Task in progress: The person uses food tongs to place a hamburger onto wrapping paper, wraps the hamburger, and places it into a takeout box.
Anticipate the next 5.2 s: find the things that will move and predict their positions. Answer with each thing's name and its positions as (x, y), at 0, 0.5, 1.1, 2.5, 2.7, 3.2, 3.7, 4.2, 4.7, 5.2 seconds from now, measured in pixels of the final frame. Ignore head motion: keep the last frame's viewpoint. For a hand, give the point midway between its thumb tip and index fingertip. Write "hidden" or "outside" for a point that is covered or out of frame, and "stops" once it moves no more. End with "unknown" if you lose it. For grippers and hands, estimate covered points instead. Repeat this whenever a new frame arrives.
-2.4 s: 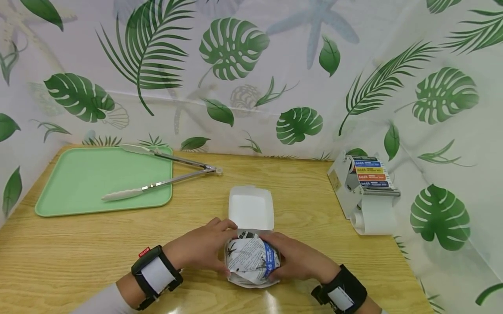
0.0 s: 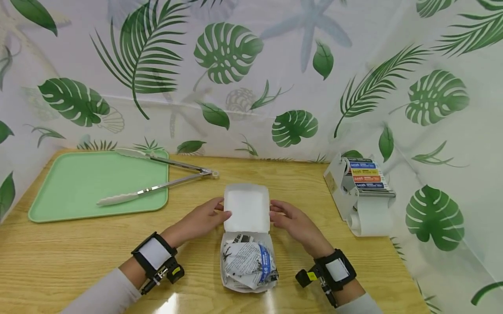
green and white clamshell takeout box: (248, 237) (250, 240) (249, 256) (239, 241) (239, 239) (237, 236) stops
paper-wrapped hamburger: (248, 263) (248, 263) (248, 276) hidden hidden hidden hidden hidden hidden hidden
left hand: (237, 201) (238, 202) (237, 244) (236, 232) (235, 231) (234, 230) (236, 231) (237, 233) stops
right hand: (276, 203) (280, 202) (278, 245) (263, 239) (263, 236) (252, 233) (252, 234) (247, 236) stops

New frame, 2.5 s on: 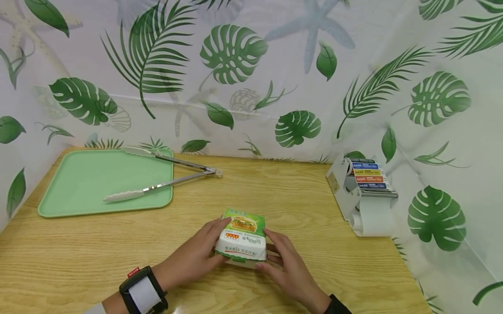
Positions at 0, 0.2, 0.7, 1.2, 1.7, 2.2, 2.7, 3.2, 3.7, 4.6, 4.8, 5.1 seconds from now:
right hand: (266, 237) (266, 234) (255, 231) (255, 232) (250, 234) (249, 235) (248, 234) (249, 234) (251, 233) (249, 233) stops

